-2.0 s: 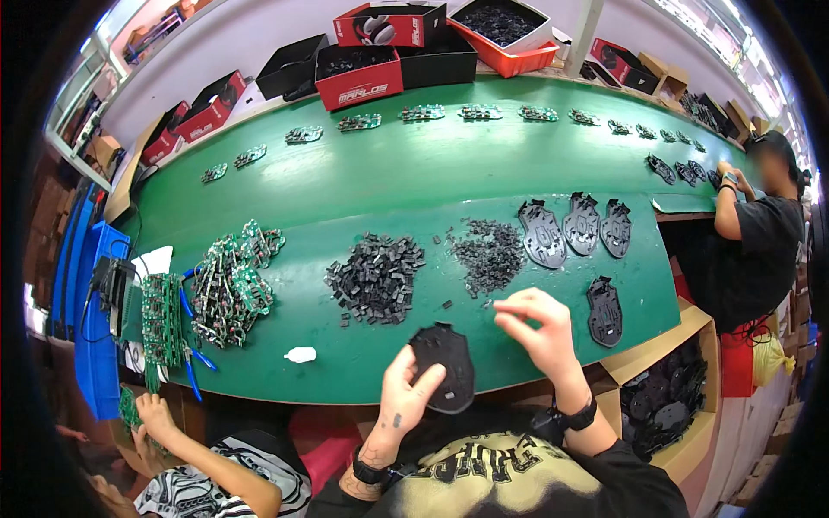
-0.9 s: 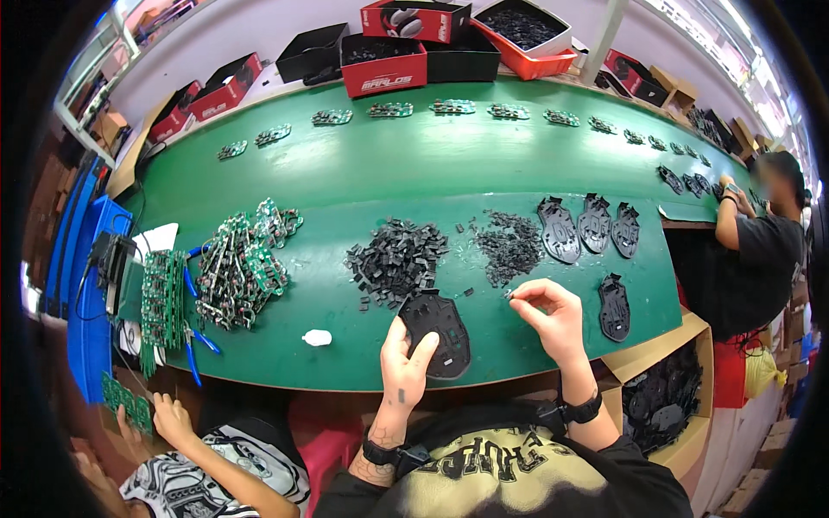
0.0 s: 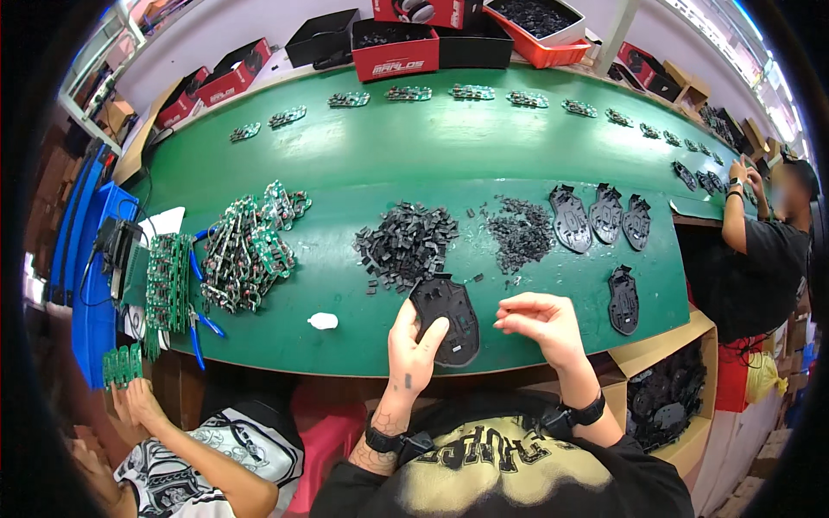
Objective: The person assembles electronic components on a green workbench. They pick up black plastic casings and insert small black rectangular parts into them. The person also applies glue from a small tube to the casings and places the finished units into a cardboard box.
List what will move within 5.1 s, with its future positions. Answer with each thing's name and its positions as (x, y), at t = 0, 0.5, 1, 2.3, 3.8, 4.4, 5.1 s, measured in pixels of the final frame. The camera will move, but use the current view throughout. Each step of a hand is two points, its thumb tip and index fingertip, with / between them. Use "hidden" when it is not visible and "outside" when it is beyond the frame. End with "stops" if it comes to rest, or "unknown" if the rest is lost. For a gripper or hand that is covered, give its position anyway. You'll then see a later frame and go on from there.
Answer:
black plastic mouse casing: (446, 320) (441, 324) (438, 326) (430, 319) (678, 182) (697, 171) (739, 201)
left hand: (445, 318)/(439, 292) (444, 318)/(440, 289) (445, 320)/(438, 291) (440, 317)/(419, 288) (408, 330)/(403, 312) (404, 332)/(393, 315) (594, 384)/(594, 366)
right hand: (507, 319)/(503, 308) (491, 338)/(487, 329) (481, 343)/(480, 335) (490, 287)/(479, 277) (679, 181)/(694, 184) (678, 183)/(676, 180) (607, 272)/(614, 261)

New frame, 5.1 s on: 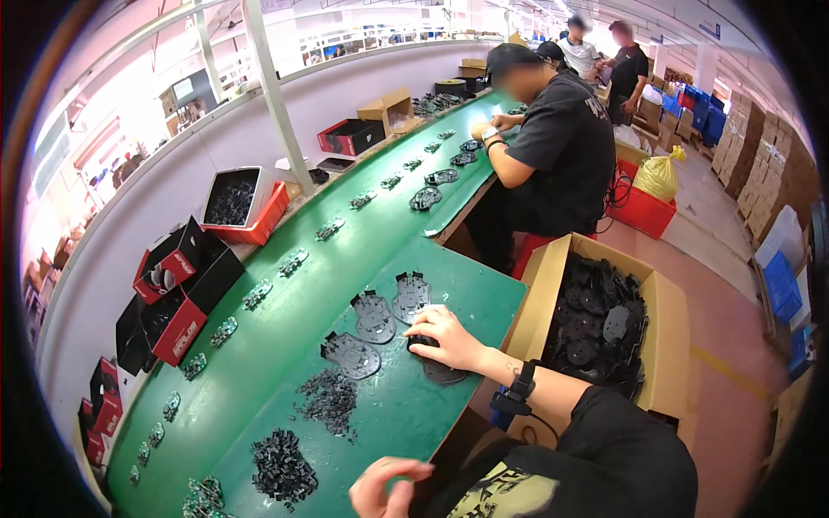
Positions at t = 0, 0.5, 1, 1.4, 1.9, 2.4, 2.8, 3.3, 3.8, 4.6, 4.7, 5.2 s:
black plastic mouse casing: (439, 360) (429, 364) (439, 363) (438, 361) (383, 465) (310, 511) (318, 515) (320, 517) (321, 517) (326, 501) stops
left hand: (410, 486)/(415, 465) outside outside outside (339, 489)/(353, 480) (315, 517)/(309, 507) outside/(311, 506) outside/(311, 506) outside/(312, 505) (327, 505)/(321, 491) stops
right hand: (415, 352)/(412, 339) (408, 351)/(406, 340) (418, 348)/(418, 338) (418, 345)/(415, 332) (354, 456)/(340, 435) (325, 453)/(322, 444) (313, 462)/(314, 455) (308, 460)/(310, 454) (311, 424)/(309, 419) (339, 406)/(333, 401) (342, 420)/(335, 417) (362, 489)/(349, 488)

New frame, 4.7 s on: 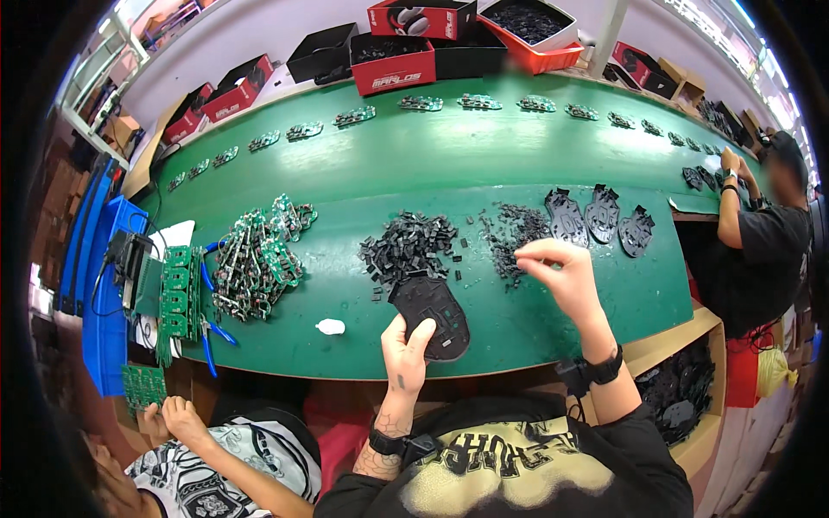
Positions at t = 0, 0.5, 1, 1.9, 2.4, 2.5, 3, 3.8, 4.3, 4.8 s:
black plastic mouse casing: (431, 317) (431, 320) (434, 322) (427, 320) (426, 320) (429, 319) (421, 315) (462, 316) (516, 316) (541, 303)
left hand: (428, 321)/(433, 303) (435, 322)/(439, 304) (441, 324)/(446, 307) (432, 322)/(434, 301) (433, 321)/(436, 303) (435, 322)/(438, 304) (420, 316)/(420, 296) (424, 319)/(426, 294) (468, 318)/(467, 296) (477, 312)/(482, 292)
right hand: (523, 264)/(521, 256) (479, 337)/(472, 326) (479, 340)/(473, 331) (461, 332)/(465, 317) (465, 335)/(472, 324) (465, 335)/(475, 324) (469, 247)/(464, 239) (465, 303)/(465, 292) (491, 307)/(482, 291) (515, 295)/(500, 278)

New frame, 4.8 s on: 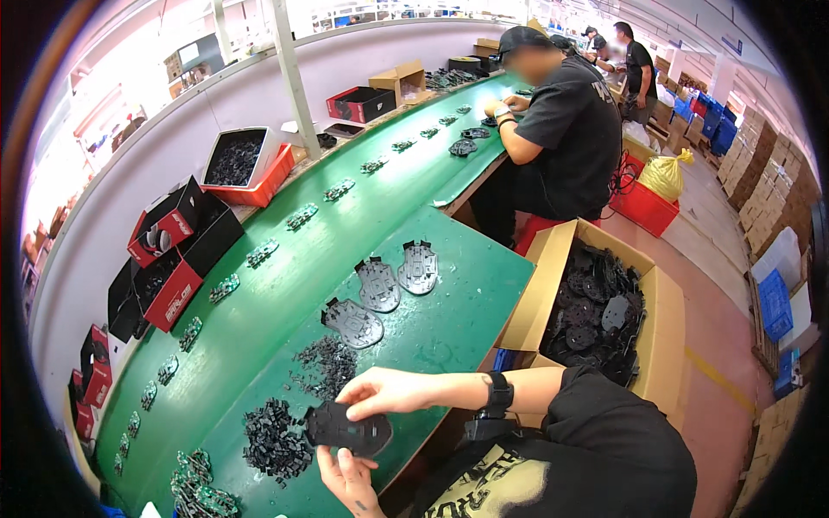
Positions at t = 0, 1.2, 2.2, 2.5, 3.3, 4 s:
black plastic mouse casing: (348, 429) (450, 169) (454, 157) stops
black plastic mouse casing: (417, 267) (417, 267) (392, 432) (337, 470) (328, 466) (327, 464)
left hand: (341, 449)/(335, 431) (330, 513)/(326, 506) (383, 444)/(374, 428) (321, 483)/(308, 465) (311, 485)/(296, 468) (312, 484)/(298, 467)
right hand: (352, 418)/(338, 411) (451, 164)/(460, 163) (380, 436)/(358, 421) outside (318, 362)/(316, 354) (313, 368)/(310, 362)

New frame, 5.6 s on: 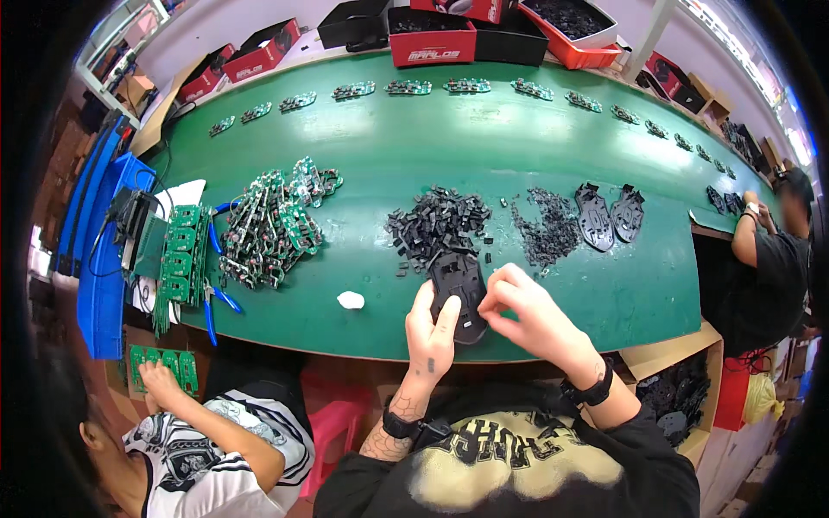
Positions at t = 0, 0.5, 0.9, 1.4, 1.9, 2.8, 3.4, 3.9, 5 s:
black plastic mouse casing: (459, 295) (451, 292) (444, 291) (523, 280) (691, 205) (705, 201) (715, 198) stops
black plastic mouse casing: (627, 214) (627, 214) (627, 214) (627, 214) (627, 214) (627, 214) (615, 223) (576, 293) (422, 279)
left hand: (453, 297)/(453, 274) (445, 294)/(441, 266) (442, 296)/(428, 265) (494, 295)/(481, 261) (446, 322)/(442, 302) (443, 320)/(444, 308) (459, 325)/(464, 314) (490, 300)/(493, 283) (412, 293)/(408, 254)
right hand: (489, 316)/(492, 307) (495, 247)/(496, 237) (492, 256)/(494, 249) (536, 274)/(523, 261) (694, 205)/(705, 205) (689, 185)/(685, 184) (617, 213)/(623, 207) (570, 271)/(577, 258) (471, 258)/(479, 253)

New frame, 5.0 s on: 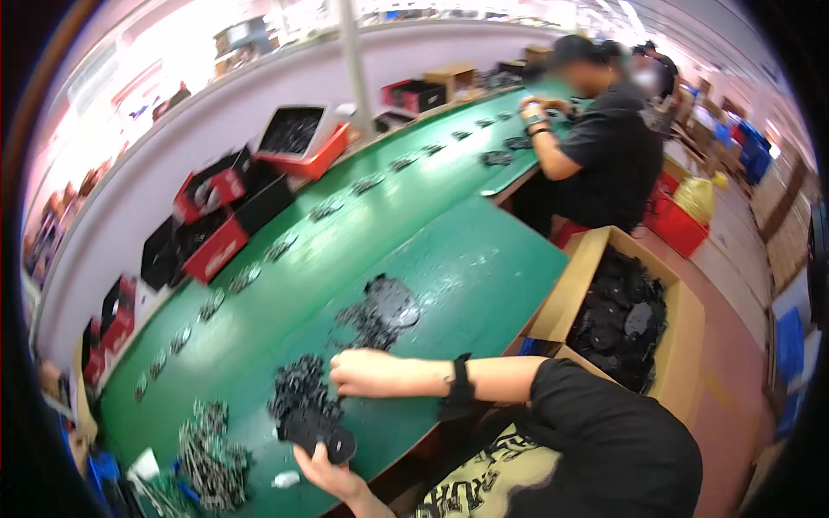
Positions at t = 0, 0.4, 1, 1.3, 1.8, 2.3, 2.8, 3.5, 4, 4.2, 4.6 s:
black plastic mouse casing: (317, 435) (338, 425) (340, 429) (344, 426) (344, 427) (347, 427) (336, 428) (351, 417) (385, 397) (421, 339) (489, 172)
left hand: (321, 447)/(301, 423) (343, 435)/(322, 414) (348, 436)/(328, 414) (352, 434)/(331, 412) (352, 431)/(334, 411) (356, 431)/(338, 413) (345, 436)/(323, 413) (366, 423)/(337, 413) (396, 410)/(367, 398) (390, 416)/(374, 404) (244, 461)/(239, 452)
right hand: (345, 393)/(348, 385) (390, 329)/(391, 325) (369, 346)/(368, 344) (390, 416)/(381, 413) (386, 420)/(379, 415) (383, 424)/(379, 414) (379, 386)/(378, 380) (376, 402)/(369, 395) (400, 390)/(387, 382) (429, 323)/(420, 319) (494, 164)/(507, 155)

